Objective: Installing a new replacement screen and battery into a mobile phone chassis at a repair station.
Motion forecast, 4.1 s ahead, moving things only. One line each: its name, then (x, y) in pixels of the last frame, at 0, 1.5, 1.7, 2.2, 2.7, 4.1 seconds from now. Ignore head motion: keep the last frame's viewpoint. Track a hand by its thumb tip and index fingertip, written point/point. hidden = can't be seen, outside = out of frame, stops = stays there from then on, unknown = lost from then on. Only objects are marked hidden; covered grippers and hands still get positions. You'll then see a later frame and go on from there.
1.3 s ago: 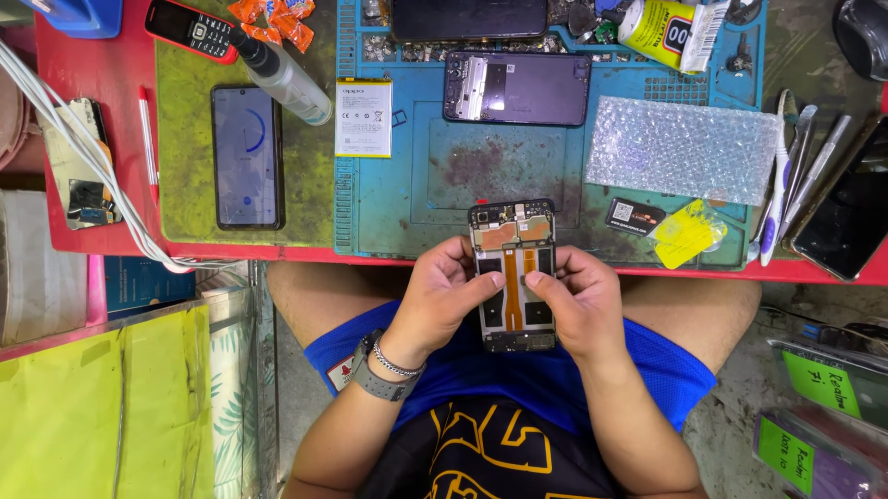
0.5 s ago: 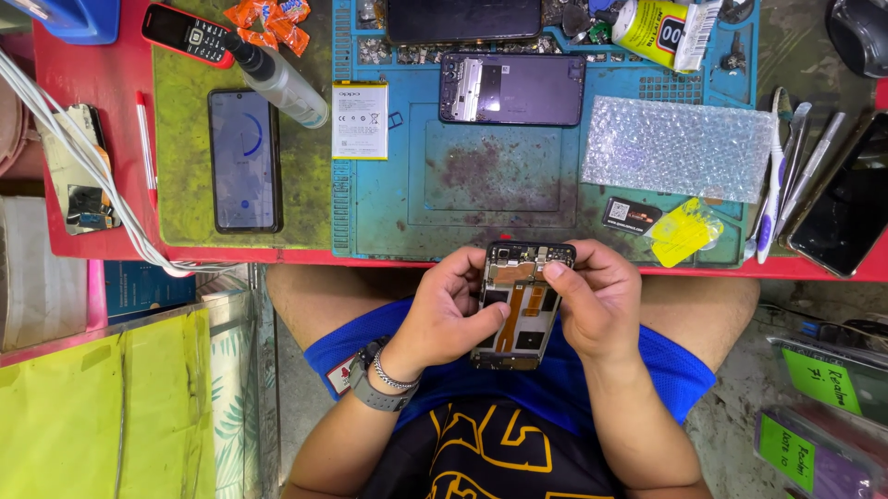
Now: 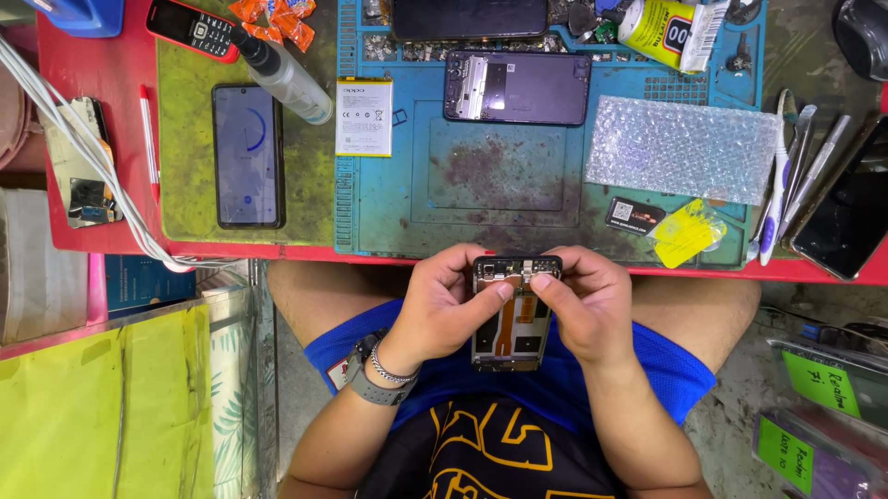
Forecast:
left hand: (510, 285)/(502, 275) (517, 297)/(509, 288) (519, 298)/(512, 290) (522, 292)/(511, 289) (522, 296)/(512, 290) (514, 291)/(509, 281)

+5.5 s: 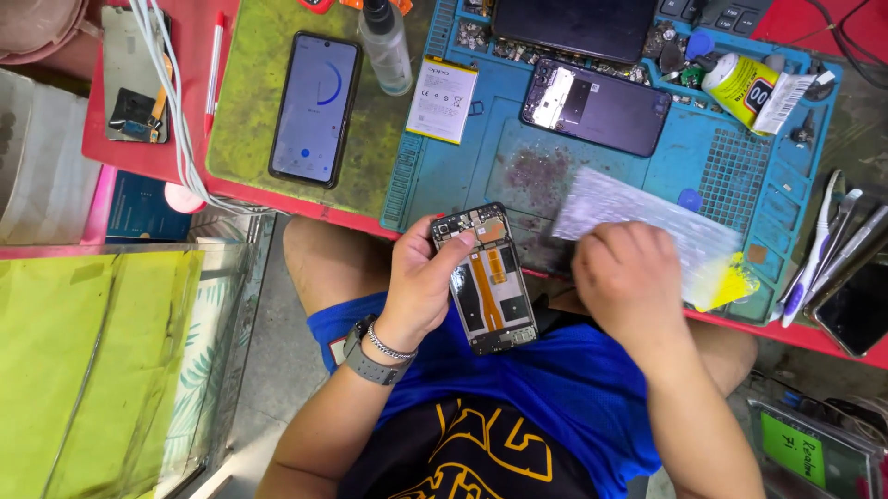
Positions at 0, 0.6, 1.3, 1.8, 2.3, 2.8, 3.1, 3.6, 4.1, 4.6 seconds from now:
opened phone chassis: (484, 279) (504, 254) (444, 292) (492, 304) (532, 316) (539, 327) (544, 327) (534, 330) (546, 337) (548, 337)
white phone battery: (441, 101) (441, 101) (440, 104) (544, 317) (530, 340) (536, 345) (537, 346) (528, 348) (536, 358) (537, 358)
bubble wrap pouch: (647, 230) (600, 231) stops
left hand: (477, 232)/(470, 221) (469, 222)/(463, 225) (411, 254)/(420, 241) (469, 280)/(479, 260) (509, 309)/(522, 271) (518, 314)/(528, 277) (524, 318)/(533, 277) (541, 321)/(538, 295) (550, 337)/(543, 317) (549, 339)/(542, 320)
right hand: (587, 246)/(587, 250) (514, 292)/(553, 209) (440, 155)/(437, 51) (542, 371)/(538, 274) (532, 379)/(532, 309) (543, 397)/(570, 325) (581, 350)/(579, 312) (550, 354)/(552, 344) (584, 336)/(578, 324) (581, 330)/(582, 321)

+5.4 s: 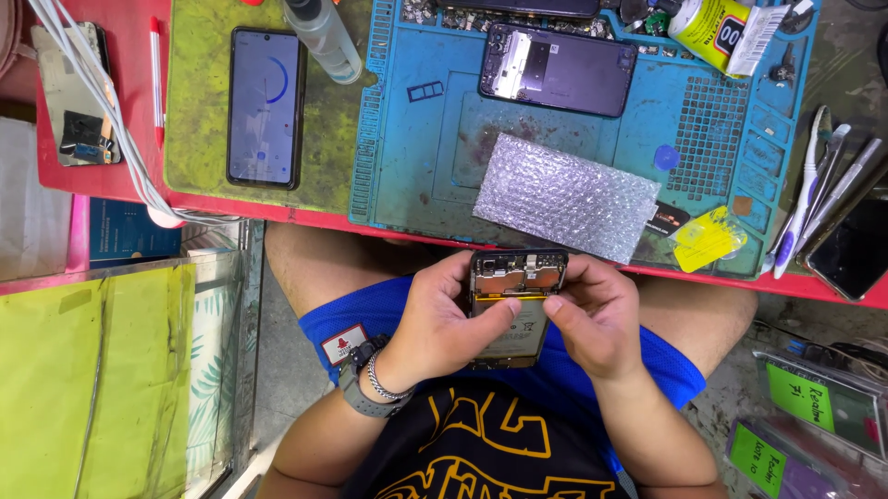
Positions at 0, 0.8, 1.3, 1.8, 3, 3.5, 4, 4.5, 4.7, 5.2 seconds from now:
opened phone chassis: (513, 308) (513, 312) (503, 264) (533, 185) stops
white phone battery: (509, 328) (514, 333) (519, 277) (550, 187) (547, 189) stops
metal motherboard cover plate: (506, 64) (506, 64) (506, 64) (506, 64) (506, 64) (506, 64) (514, 67) (511, 65) (513, 70) (495, 168)
left hand: (517, 298)/(514, 275) (512, 294)/(511, 280) (484, 243)/(482, 241) (470, 228)/(446, 195) (514, 211)/(512, 174) (507, 91)/(504, 47) (501, 89)/(502, 29) (501, 77)/(501, 30) (489, 46)/(499, 40) (476, 189)/(483, 189)
right hand: (541, 298)/(540, 282) (541, 298)/(542, 293) (503, 319)/(557, 244) (566, 233)/(561, 139) (562, 220)/(560, 165) (566, 225)/(564, 167) (567, 226)/(568, 164) (567, 226)/(568, 165) (566, 226)/(567, 164) (558, 224)/(560, 169)

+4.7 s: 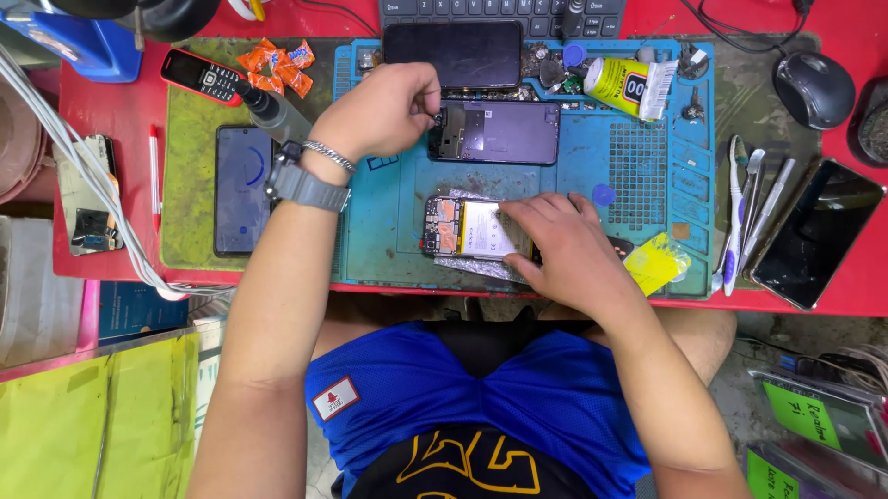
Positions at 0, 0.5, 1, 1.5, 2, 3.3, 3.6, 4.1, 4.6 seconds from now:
metal motherboard cover plate: (447, 134) (440, 219) (439, 222) (481, 211) (439, 224) stops
left hand: (422, 118)/(428, 113) (423, 239)/(427, 238) (407, 229)/(414, 224) (402, 223)/(423, 212) (401, 222)/(425, 209) (423, 230)/(422, 210) (427, 232)/(424, 211) (423, 244)/(418, 213) (422, 243)/(424, 204)
right hand: (510, 263)/(502, 209) (504, 262)/(498, 213) (449, 251)/(442, 215) (479, 235)/(485, 200) (445, 248)/(442, 217) (440, 246)/(431, 220) (449, 240)/(444, 205) (445, 247)/(444, 198) (446, 246)/(445, 193)

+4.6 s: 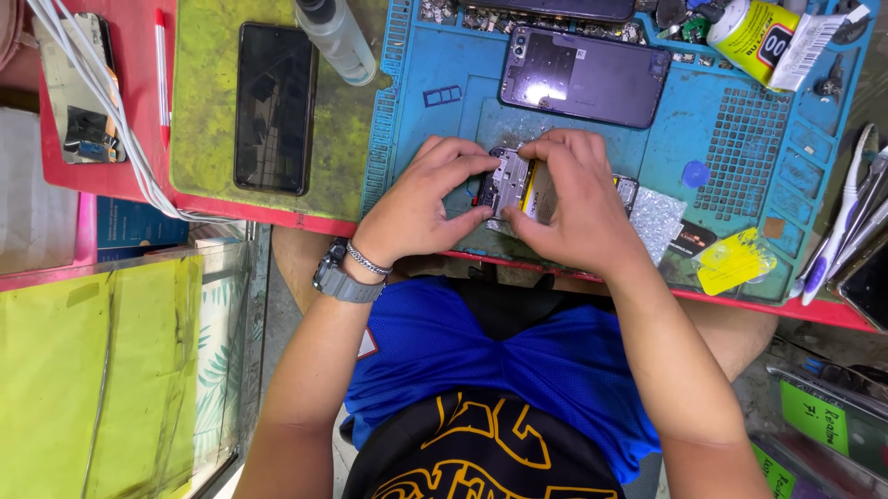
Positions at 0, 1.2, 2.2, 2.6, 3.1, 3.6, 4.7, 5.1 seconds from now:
left hand: (488, 210)/(499, 164) (486, 199)/(495, 151) (490, 204)/(498, 162) (492, 209)/(491, 177) (490, 209)/(491, 176) (489, 209)/(494, 159) (483, 213)/(490, 180) (482, 215)/(510, 188)
right hand: (511, 214)/(523, 153) (511, 220)/(522, 151) (514, 208)/(521, 156) (511, 210)/(516, 163) (510, 210)/(507, 165) (509, 216)/(503, 159) (502, 224)/(508, 164) (511, 224)/(526, 153)

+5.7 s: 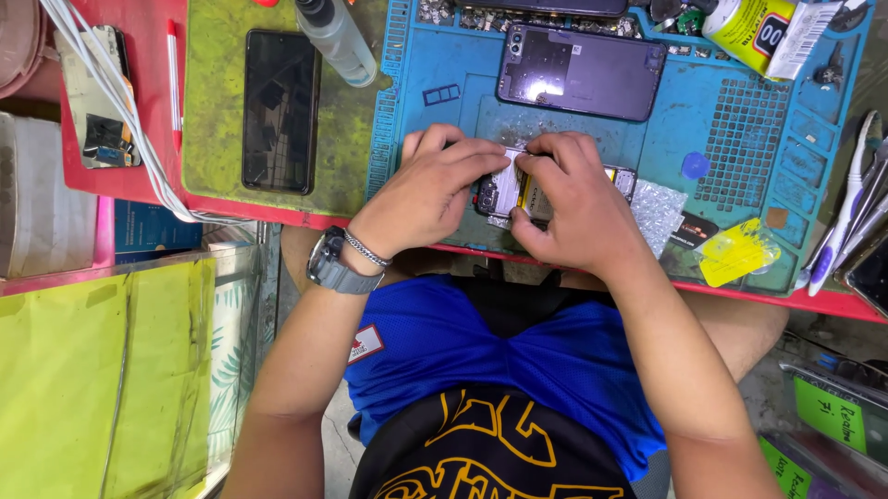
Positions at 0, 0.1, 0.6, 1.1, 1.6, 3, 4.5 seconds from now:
opened phone chassis: (556, 191) (557, 190) (557, 190) (566, 190) (566, 190) (549, 187) (536, 190)
white phone battery: (538, 198) (538, 197) (534, 196) (562, 192) stops
silver precision screwdriver: hidden hidden hidden hidden hidden (620, 37) (550, 111)
left hand: (464, 180)/(505, 169) (484, 191)/(506, 169) (507, 213)/(519, 164) (511, 210)/(518, 165) (511, 207)/(518, 162) (502, 205)/(506, 160) (483, 172)/(487, 154)
right hand: (517, 210)/(517, 164) (517, 210)/(517, 164) (523, 211)/(523, 158) outside outside (588, 63)/outside (536, 126)/(585, 60)

